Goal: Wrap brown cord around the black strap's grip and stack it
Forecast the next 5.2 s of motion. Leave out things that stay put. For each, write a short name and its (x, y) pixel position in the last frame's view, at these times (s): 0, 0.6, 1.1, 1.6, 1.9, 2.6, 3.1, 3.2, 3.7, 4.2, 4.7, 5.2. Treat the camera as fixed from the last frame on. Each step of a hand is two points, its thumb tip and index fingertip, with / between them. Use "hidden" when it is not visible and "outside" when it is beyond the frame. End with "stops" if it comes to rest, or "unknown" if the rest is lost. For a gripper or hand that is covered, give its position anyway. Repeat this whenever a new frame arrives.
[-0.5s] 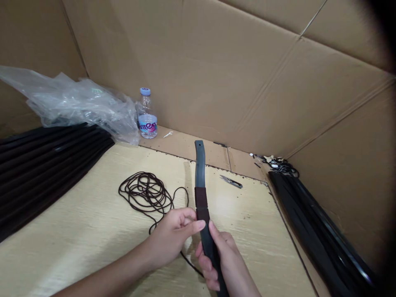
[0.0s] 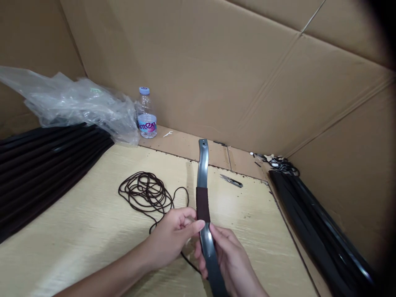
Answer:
left hand: (208, 223)/(205, 235) (209, 223)/(200, 236) (207, 226)/(194, 223) (210, 230)/(200, 235) (210, 228)/(204, 238) (209, 224)/(206, 238) (208, 223)/(205, 237) (206, 221)/(206, 237) (205, 220)/(207, 233) (203, 222)/(199, 232) (204, 217)/(198, 228) (203, 216)/(195, 229)
right hand: (210, 222)/(196, 240) (211, 220)/(196, 250) (207, 230)/(200, 240) (210, 225)/(209, 242) (209, 220)/(203, 242) (212, 218)/(203, 239) (206, 221)/(201, 242) (207, 221)/(201, 239) (209, 221)/(202, 238) (209, 221)/(203, 237) (215, 220)/(211, 236) (217, 221)/(203, 237)

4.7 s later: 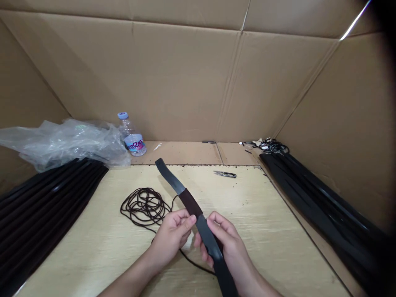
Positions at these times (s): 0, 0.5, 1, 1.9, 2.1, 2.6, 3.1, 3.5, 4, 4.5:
curved black strap: (200, 221) (201, 221) (202, 221) (202, 221) (202, 221) (205, 224) (203, 220) (205, 171) (197, 155) (196, 224)
brown cord: (147, 207) (147, 206) (148, 208) (148, 209) (148, 210) (146, 214) (137, 222) (125, 277) outside hidden
left hand: (198, 216)/(197, 227) (197, 215)/(194, 229) (197, 217)/(195, 234) (197, 221)/(193, 231) (197, 219)/(195, 230) (200, 221)/(194, 229) (200, 216)/(188, 228) (199, 159)/(179, 174) (198, 152)/(181, 160) (192, 246)/(193, 196)
right hand: (207, 215)/(207, 231) (209, 215)/(200, 234) (210, 219)/(201, 236) (211, 220)/(202, 236) (210, 219)/(201, 236) (207, 212)/(207, 233) (212, 209)/(210, 225) (214, 175)/(199, 172) (200, 171)/(190, 160) unknown

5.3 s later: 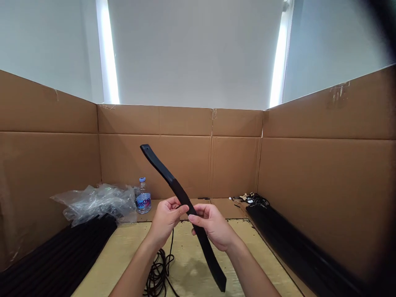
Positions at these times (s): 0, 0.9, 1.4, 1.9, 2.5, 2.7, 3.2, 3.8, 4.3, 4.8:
curved black strap: (189, 208) (196, 212) (190, 208) (191, 203) (190, 210) (190, 205) (191, 206) (190, 209) (183, 204) (185, 206)
left hand: (191, 206)/(186, 208) (192, 206)/(181, 212) (192, 208)/(184, 211) (194, 211)/(197, 213) (192, 213)/(192, 220) (191, 211)/(191, 220) (193, 208)/(189, 222) (191, 209)/(184, 224) (191, 210)/(187, 221) (188, 206)/(182, 221)
right hand: (188, 219)/(188, 214) (188, 224)/(201, 214) (189, 217)/(189, 215) (195, 218)/(200, 209) (193, 228)/(194, 222) (193, 222)/(200, 215) (188, 222)/(194, 217) (192, 219)/(193, 219) (191, 214)/(189, 213) (192, 212)/(186, 212)

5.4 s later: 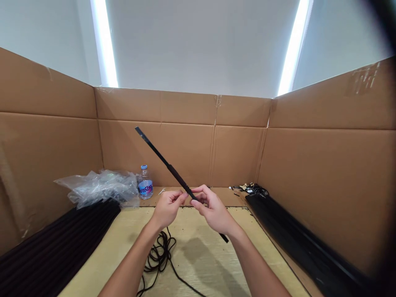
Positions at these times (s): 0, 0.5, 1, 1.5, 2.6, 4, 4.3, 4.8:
right hand: (192, 201)/(190, 193) (193, 194)/(191, 196) (189, 207)/(196, 200) (191, 201)/(191, 196) (189, 205)/(191, 199) stops

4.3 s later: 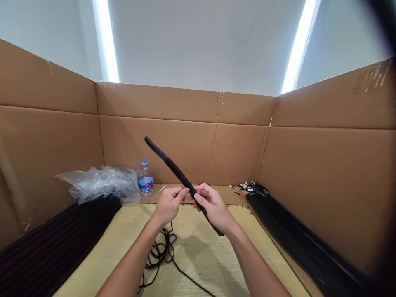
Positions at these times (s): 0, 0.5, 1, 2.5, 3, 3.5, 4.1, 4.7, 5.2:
curved black strap: (186, 182) (186, 180) (183, 181) (185, 178) (191, 184) (185, 176) (188, 184) (180, 174) (183, 180)
left hand: (189, 190)/(185, 203) (190, 190)/(184, 205) (193, 193)/(189, 206) (192, 191)/(189, 204) (192, 193)/(187, 207) (192, 193)/(186, 207) (191, 193)/(185, 208) (191, 194)/(187, 205) (193, 193)/(193, 201)
right hand: (193, 194)/(192, 194) (189, 201)/(194, 196) (191, 198)/(196, 197) (197, 192)/(195, 193) (189, 206)/(199, 198) (191, 200)/(192, 197) (188, 207)/(195, 197) (189, 204)/(192, 189) (192, 196)/(194, 197)

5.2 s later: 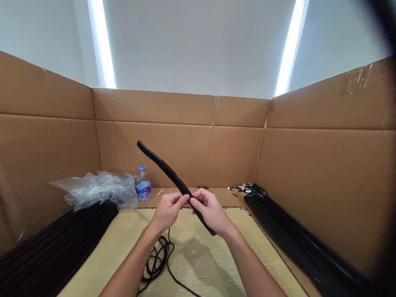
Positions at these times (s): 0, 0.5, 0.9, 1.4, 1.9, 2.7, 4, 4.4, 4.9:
curved black strap: (180, 184) (184, 187) (184, 201) (187, 222) (191, 243) (190, 240) (191, 241) (194, 249) (195, 251)
brown cord: (158, 257) (160, 258) (160, 258) (153, 250) (158, 252) stops
left hand: (190, 197)/(190, 205) (193, 201)/(191, 212) (191, 211)/(187, 224) (194, 233)/(192, 250) (196, 255)/(201, 267) (199, 257)/(201, 270) (199, 256)/(200, 263) (198, 254)/(199, 266) (197, 255)/(198, 269)
right hand: (189, 200)/(191, 201) (190, 211)/(196, 202) (188, 214)/(194, 212) (194, 233)/(196, 240) (193, 271)/(196, 256) (199, 247)/(205, 264) (199, 249)/(199, 279) (199, 250)/(202, 290) (199, 249)/(199, 289)

